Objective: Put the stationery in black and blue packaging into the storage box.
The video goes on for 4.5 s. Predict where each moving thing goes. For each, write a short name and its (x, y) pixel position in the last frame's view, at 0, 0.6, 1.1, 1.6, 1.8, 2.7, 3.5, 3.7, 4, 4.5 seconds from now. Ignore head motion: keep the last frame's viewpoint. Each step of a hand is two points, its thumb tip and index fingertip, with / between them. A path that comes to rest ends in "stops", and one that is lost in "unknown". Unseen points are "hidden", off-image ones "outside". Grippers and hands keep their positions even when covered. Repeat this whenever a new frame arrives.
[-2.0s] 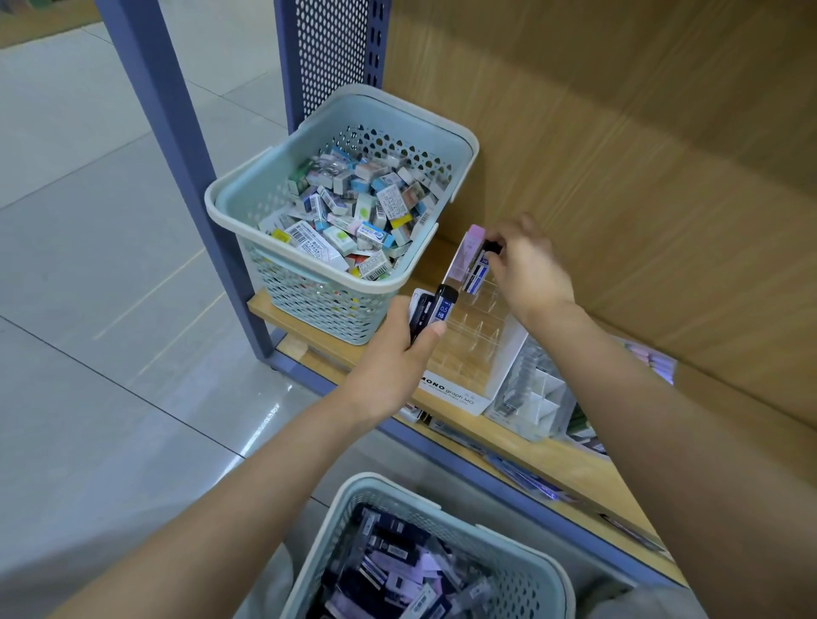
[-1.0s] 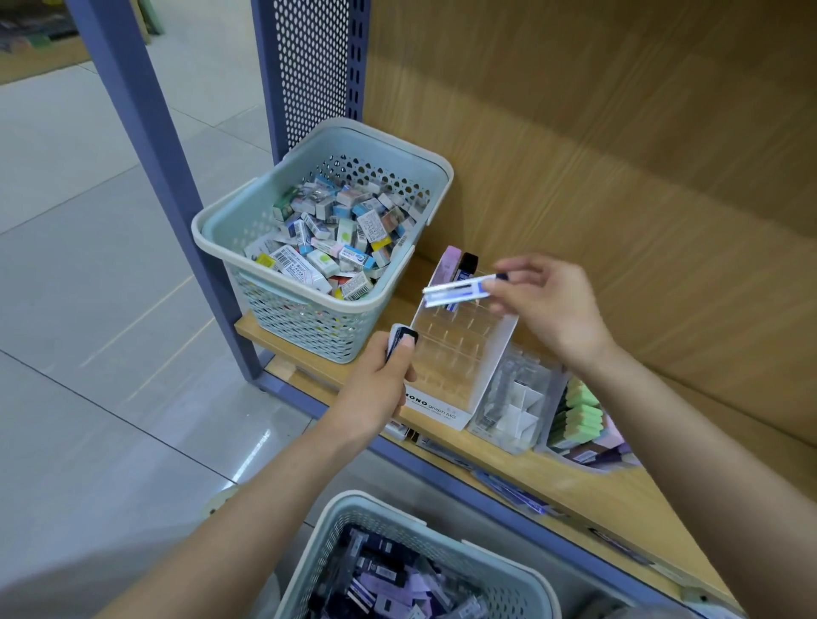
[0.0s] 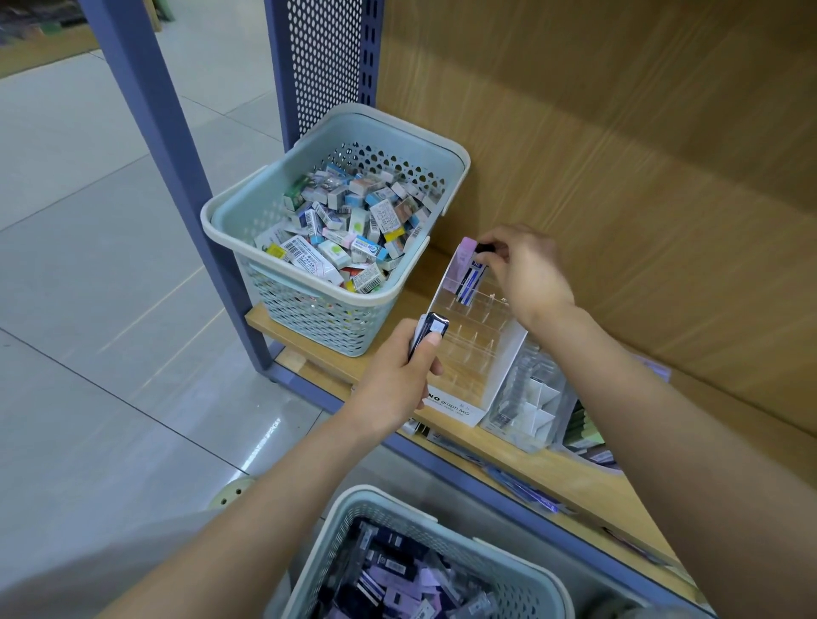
black and blue striped lead case: (431, 333) (421, 331) (439, 336) (467, 339) (466, 361) (484, 273) (466, 279) stops
white lead case: (419, 332) (411, 328) (421, 335) (407, 348) (403, 339) (412, 341) (437, 348) (449, 363) (483, 361) (548, 267)
left hand: (438, 327)/(444, 342) (427, 323)/(436, 338) (436, 344)/(450, 338) (432, 324)/(444, 333) (442, 332)/(446, 324) (412, 333)/(430, 353) (445, 353)/(463, 352) (466, 357)/(471, 363) (496, 353)/(482, 323) (505, 264)/(515, 253)
right hand: (484, 248)/(475, 244) (485, 252)/(482, 247) (478, 267)/(471, 247) (492, 364)/(494, 342) (489, 404)/(488, 379) (501, 253)/(497, 248) (496, 277)/(479, 284) (477, 366)/(462, 387) (509, 393)/(504, 373) (585, 267)/(574, 266)

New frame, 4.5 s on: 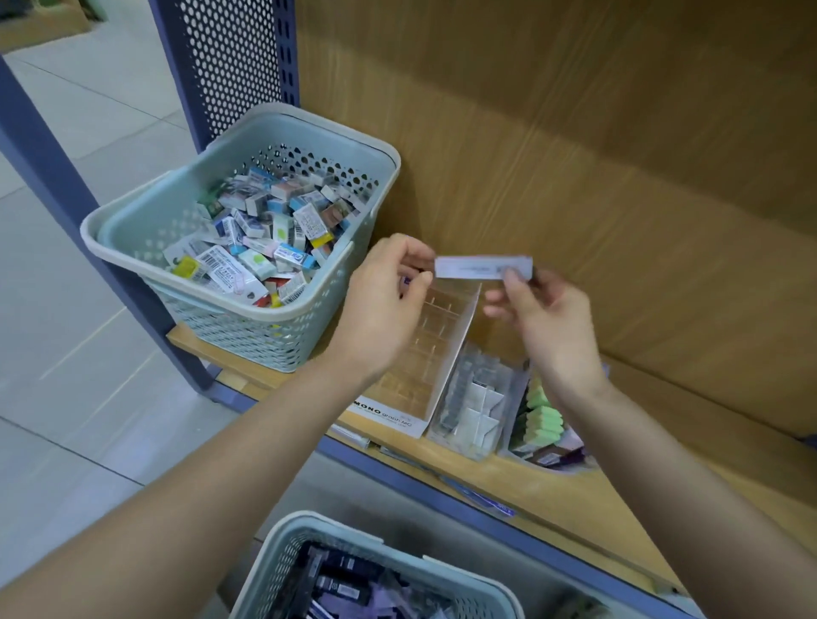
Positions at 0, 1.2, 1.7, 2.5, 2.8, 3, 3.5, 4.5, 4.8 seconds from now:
white lead case: (484, 268) (436, 281) (427, 289) stops
pink lead case: hidden hidden hidden outside outside outside (326, 606) (310, 603) (303, 608)
white lead case: hidden hidden hidden outside outside outside (375, 602) outside outside
left hand: (428, 268)/(437, 256) (398, 293)/(421, 247) (391, 347)/(421, 319) outside outside outside (338, 604)/(335, 618) (319, 613)/outside (315, 614)/outside
right hand: (510, 267)/(498, 268) (440, 264)/(441, 255) (459, 320)/(454, 298) outside outside/(357, 610) outside outside/(372, 608) outside/(368, 609) outside/(366, 614)

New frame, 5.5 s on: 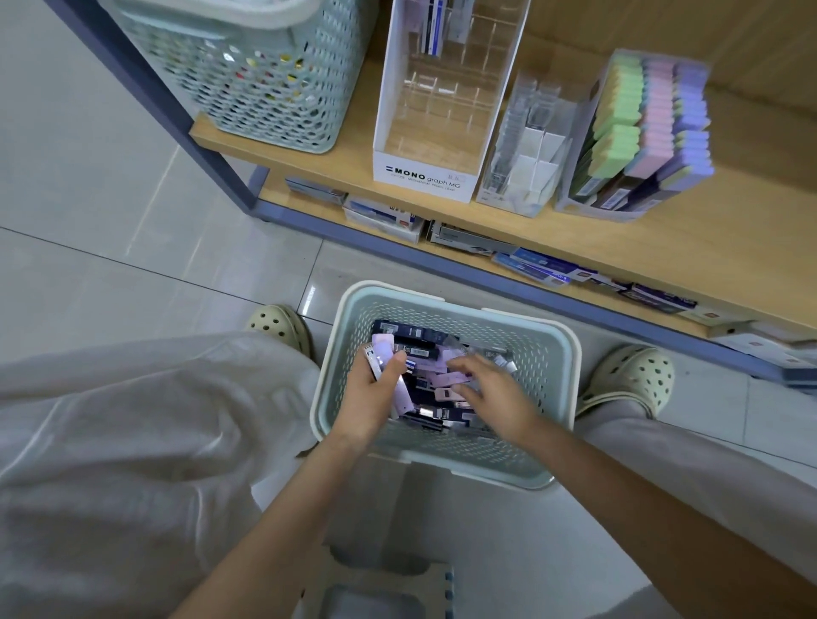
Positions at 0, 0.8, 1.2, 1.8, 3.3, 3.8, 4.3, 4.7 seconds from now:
navy lead case: hidden hidden hidden (468, 340) outside outside outside outside
pink lead case: (452, 396) (450, 406) (453, 397) (442, 351) (377, 16) (395, 13) (401, 24) (415, 52)
lavender lead case: (391, 368) (392, 372) (387, 374) (413, 362) (354, 53) (370, 52) (374, 56) (380, 84)
white lead case: (374, 365) (378, 362) (373, 369) (402, 364) (292, 0) outside (322, 1) (329, 11)
left hand: (403, 350)/(398, 350) (402, 352)/(399, 358) (397, 355)/(393, 355) (440, 345)/(434, 356) (384, 41)/(392, 62) (399, 37)/(409, 58) (405, 41)/(412, 56) (412, 45)/(425, 59)
right hand: (456, 384)/(446, 361) (449, 417)/(441, 384) (451, 393)/(450, 379) (452, 333)/(440, 329) outside outside outside outside

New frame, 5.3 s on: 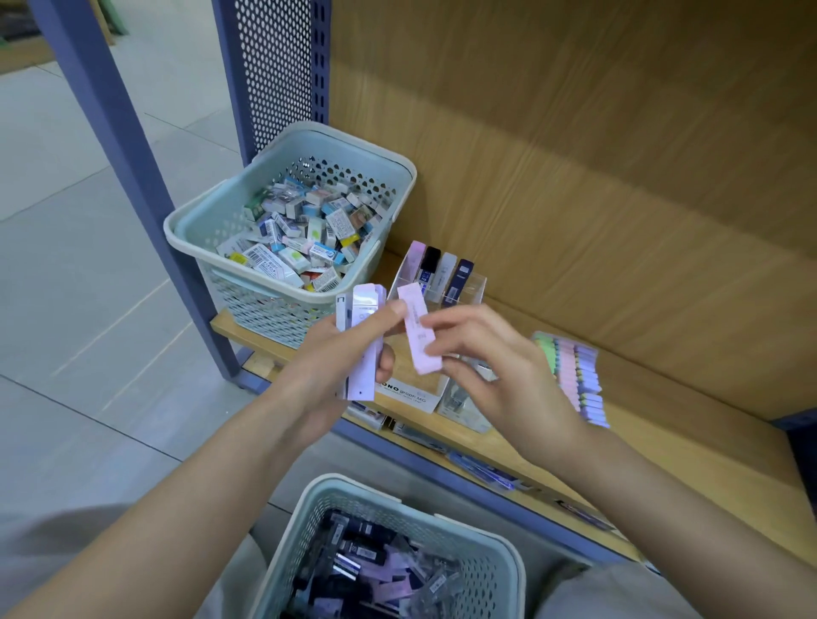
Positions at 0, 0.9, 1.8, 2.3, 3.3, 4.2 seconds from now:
pink lead case: (420, 328) (438, 227) (407, 269) (411, 263) stops
lavender lead case: (364, 342) (332, 292) (366, 312) (372, 326) (477, 280) (472, 289)
pink lead case: hidden hidden (355, 260) (363, 275) (403, 312) (418, 334)
white lead case: (342, 329) (315, 275) (345, 280) (349, 291) (391, 310) (403, 322)
left hand: (407, 305)/(410, 317) (362, 261)/(362, 274) (372, 269)/(380, 273) (367, 268)/(390, 278) (414, 308)/(419, 317) (425, 318)/(434, 330)
right hand: (433, 354)/(426, 350) (460, 223)/(465, 214) (416, 231)/(416, 235) (373, 294)/(372, 292) (490, 270)/(484, 265) (492, 283)/(480, 255)

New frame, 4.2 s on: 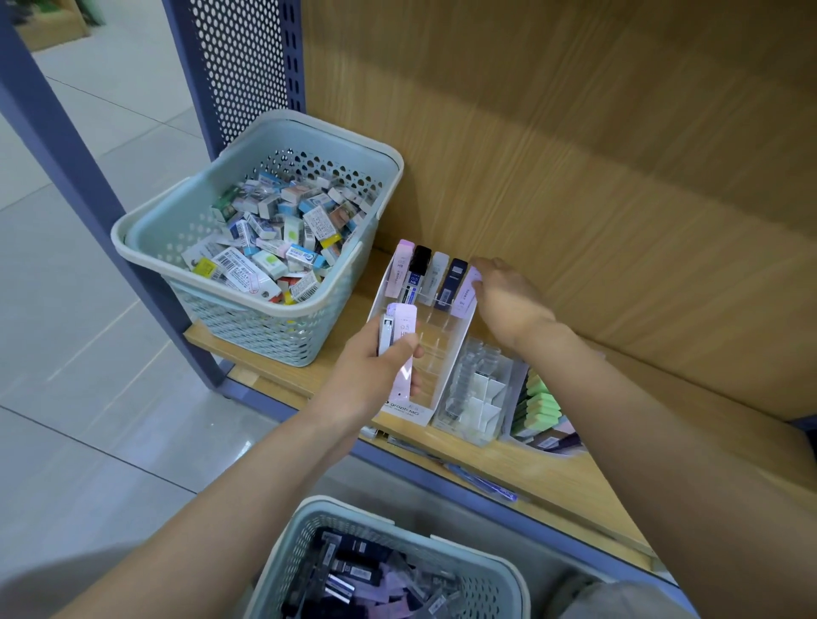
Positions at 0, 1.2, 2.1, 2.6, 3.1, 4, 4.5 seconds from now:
pink lead case: (402, 350) (443, 250) (403, 263) (395, 273) stops
lavender lead case: hidden (379, 307) (381, 304) (386, 309) (435, 318) (465, 294) (463, 303)
white lead case: (386, 336) (360, 325) (364, 324) (365, 328) (369, 346) (402, 341) (408, 364)
left hand: (410, 329)/(421, 343) (381, 306)/(393, 306) (381, 311)/(393, 305) (386, 319)/(390, 319) (401, 336)/(401, 349) (402, 338)/(415, 323) (426, 363)/(432, 362)
right hand: (487, 284)/(474, 252) (465, 236)/(463, 226) (409, 241)/(404, 229) (398, 241)/(401, 248) (448, 302)/(447, 296) (486, 275)/(473, 270) (446, 320)/(436, 335)

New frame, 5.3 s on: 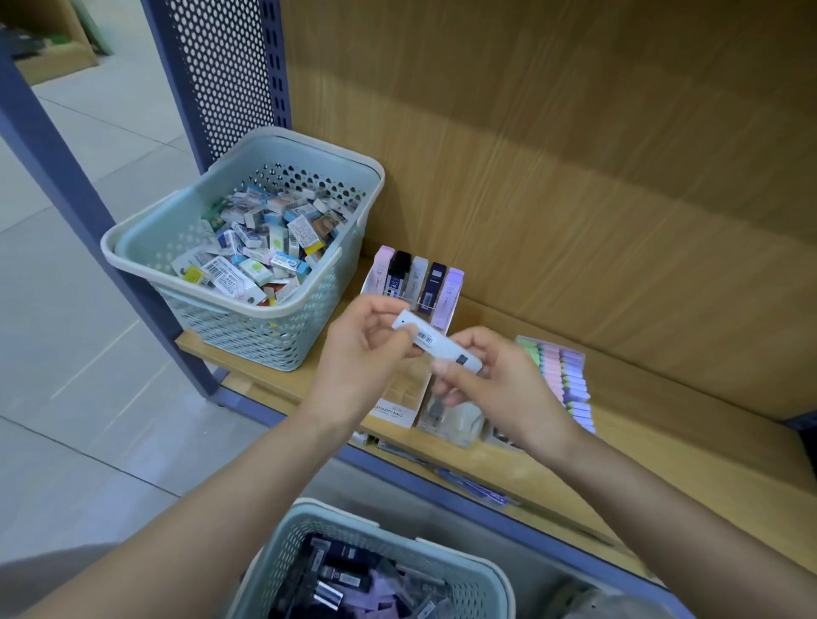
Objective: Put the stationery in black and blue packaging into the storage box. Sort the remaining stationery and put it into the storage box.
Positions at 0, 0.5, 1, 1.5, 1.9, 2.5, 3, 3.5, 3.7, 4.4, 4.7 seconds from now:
white lead case: (437, 342) (441, 267) (420, 285) (412, 294) (408, 299) stops
bunch of striped and pink lead cases: hidden hidden hidden hidden hidden hidden (366, 609) (358, 617) outside outside outside
left hand: (415, 322)/(416, 309) (374, 314)/(389, 277) (365, 350)/(383, 312) (355, 356)/(375, 312) (376, 328)/(389, 296) (328, 585)/(331, 579) (326, 608)/(346, 564) (320, 605)/(337, 581) (339, 597)/(338, 589) (432, 603)/(434, 618) outside
right hand: (432, 361)/(433, 351) (451, 257)/(454, 251) (425, 265)/(425, 256) (419, 270)/(416, 261) (442, 319)/(432, 288) outside/(399, 599) outside/(380, 598) outside/(376, 611) outside/(374, 616) outside/(456, 601) outside

